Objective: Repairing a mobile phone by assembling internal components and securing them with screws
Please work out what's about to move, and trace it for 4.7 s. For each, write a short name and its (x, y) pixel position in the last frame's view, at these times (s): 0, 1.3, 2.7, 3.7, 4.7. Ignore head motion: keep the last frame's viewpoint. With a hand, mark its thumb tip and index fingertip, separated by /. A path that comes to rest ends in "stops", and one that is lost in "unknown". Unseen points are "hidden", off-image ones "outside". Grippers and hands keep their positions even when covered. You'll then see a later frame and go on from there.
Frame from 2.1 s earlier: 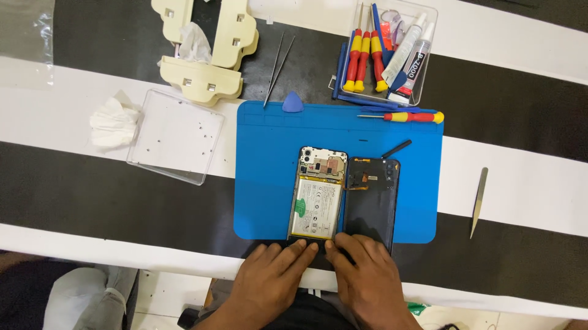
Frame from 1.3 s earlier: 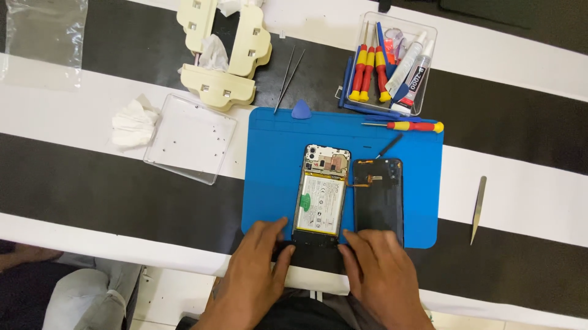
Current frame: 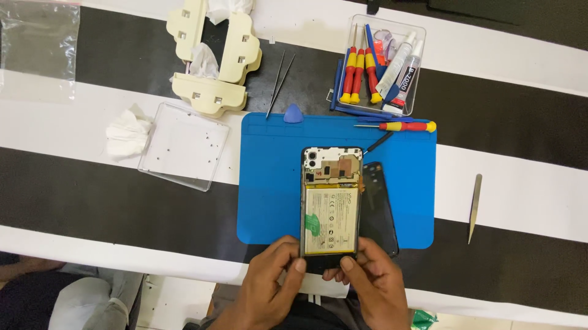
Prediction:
opened phone body with battery: (331, 209) (327, 206) (321, 193) (324, 192) (330, 182)
black phone screen panel with flex cable: (377, 209) (373, 203) (361, 187) (364, 196) (369, 182)
black phone speaker module: (327, 263) (327, 263) (316, 242) (323, 249) (332, 235)
left hand: (302, 259)/(309, 265) (309, 257)/(294, 270) (308, 241)/(294, 254) (299, 243)/(301, 255) (314, 232)/(318, 235)
right hand: (344, 257)/(337, 238) (340, 266)/(337, 235) (329, 231)/(327, 237) (375, 230)/(382, 196) (347, 232)/(339, 209)

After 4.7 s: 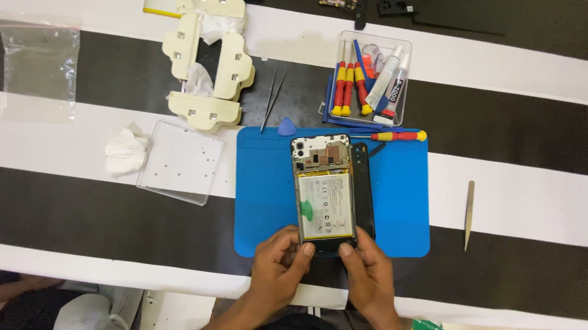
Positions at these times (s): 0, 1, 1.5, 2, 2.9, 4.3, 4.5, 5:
opened phone body with battery: (324, 194) (323, 198) (323, 202) (327, 226) (326, 228) (317, 229) (315, 228) (317, 233)
black phone screen panel with flex cable: (363, 192) (362, 194) (362, 196) (353, 200) stops
black phone speaker module: (328, 247) (327, 244) (326, 248) (331, 270) (332, 273) (329, 274) (329, 273) (331, 278)
left hand: (310, 244)/(314, 247) (305, 239)/(302, 255) (306, 241)/(298, 258) (315, 291)/(293, 251) (304, 250)/(327, 258) (301, 258)/(316, 268) (300, 259)/(314, 266) (303, 272)/(319, 272)
right hand: (343, 243)/(335, 220) (352, 242)/(335, 223) (352, 246)/(333, 229) (362, 264)/(328, 253) (363, 263)/(354, 260) (357, 264)/(343, 261) (345, 270)/(345, 260) (346, 265)/(346, 271)

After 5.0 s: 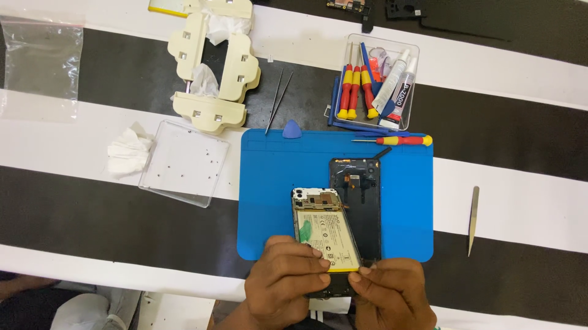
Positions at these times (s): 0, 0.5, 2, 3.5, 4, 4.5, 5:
opened phone body with battery: (324, 237) (321, 233) (310, 206) (310, 210) (296, 213) (292, 207) (301, 206)
black phone screen panel with flex cable: (359, 207) (359, 207) (355, 205) (352, 208) (340, 212) (338, 217) (343, 206)
black phone speaker module: (338, 284) (338, 281) (312, 256) (310, 260) (299, 263) (302, 255) (310, 256)
left hand: (311, 277)/(326, 278) (316, 273)/(332, 274) (304, 249)/(305, 230) (304, 253)/(302, 232) (293, 256)/(289, 236) (292, 250)/(289, 230) (300, 248)/(297, 229)
right hand: (353, 270)/(353, 277) (347, 265)/(348, 277) (322, 252)/(314, 241) (319, 256)/(314, 240) (308, 257)/(303, 243) (360, 233)/(371, 235) (323, 265)/(330, 251)

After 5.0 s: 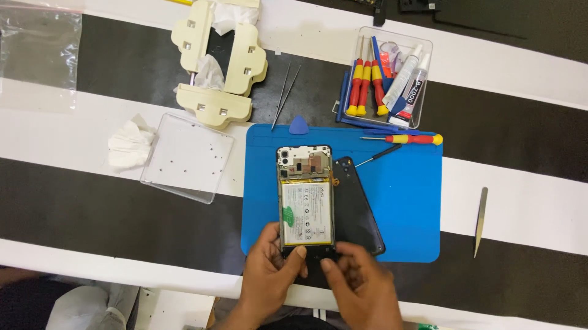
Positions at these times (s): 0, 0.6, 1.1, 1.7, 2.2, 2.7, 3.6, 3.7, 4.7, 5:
black phone speaker module: (314, 254) (309, 247) (303, 248) (303, 250) (304, 249) (306, 250) (304, 247) (304, 248) (352, 252) (355, 250)
left hand: (304, 246)/(301, 227) (304, 249)/(300, 223) (305, 253)/(297, 214) (295, 259)/(275, 207) (292, 258)/(290, 240) (292, 255)/(294, 245) (296, 262)/(296, 231) (295, 260)/(295, 231) (287, 264)/(305, 243) (295, 268)/(304, 248)
right hand: (326, 263)/(334, 249) (329, 255)/(336, 240) (322, 258)/(321, 236) (323, 257)/(320, 238) (322, 259)/(315, 238) (324, 257)/(318, 242) (330, 255)/(321, 235) (331, 253)/(322, 234) (356, 262)/(352, 244) (364, 262)/(350, 250)

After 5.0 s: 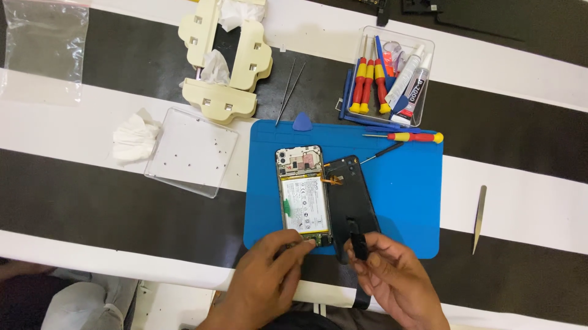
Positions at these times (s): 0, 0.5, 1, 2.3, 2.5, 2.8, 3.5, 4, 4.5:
black phone speaker module: (358, 244) (340, 248) (336, 252) (334, 260) (336, 256) (356, 242) (314, 244) (300, 242) (299, 241)
left hand: (300, 260)/(309, 241) (336, 251)/(327, 257) (332, 249)/(319, 261) (329, 266)/(316, 273) (331, 263)/(324, 268) (285, 245)/(290, 240) (278, 246)/(283, 234) (283, 249)/(286, 233) (283, 252)/(286, 235)
right hand: (367, 256)/(353, 244) (359, 264)/(344, 257) (350, 263)/(343, 251) (338, 265)/(339, 269) (341, 262)/(342, 267) (363, 244)/(361, 249) (330, 249)/(323, 231) (312, 250)/(309, 236) (312, 251)/(309, 242)

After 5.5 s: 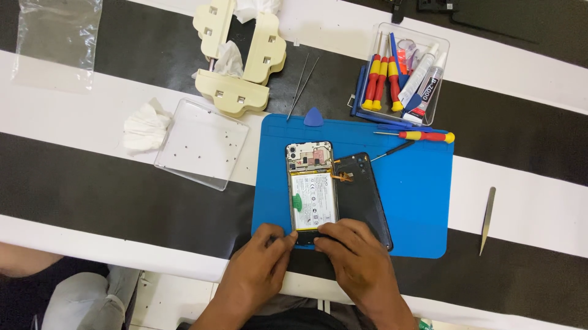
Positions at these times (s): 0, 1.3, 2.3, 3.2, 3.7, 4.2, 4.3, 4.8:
black phone speaker module: (308, 237) (307, 241) (310, 241) (396, 201) (405, 193) stops
second black phone speaker module: (398, 11) (398, 11) (398, 11) (398, 11) (398, 11) (399, 8) (399, 11) (407, 3)
right hand: (321, 247)/(315, 238) (329, 257)/(316, 238) (338, 257)/(321, 234) (403, 216)/(410, 201) (407, 208)/(423, 188) (444, 7)/outside (429, 11)/outside (413, 16)/outside

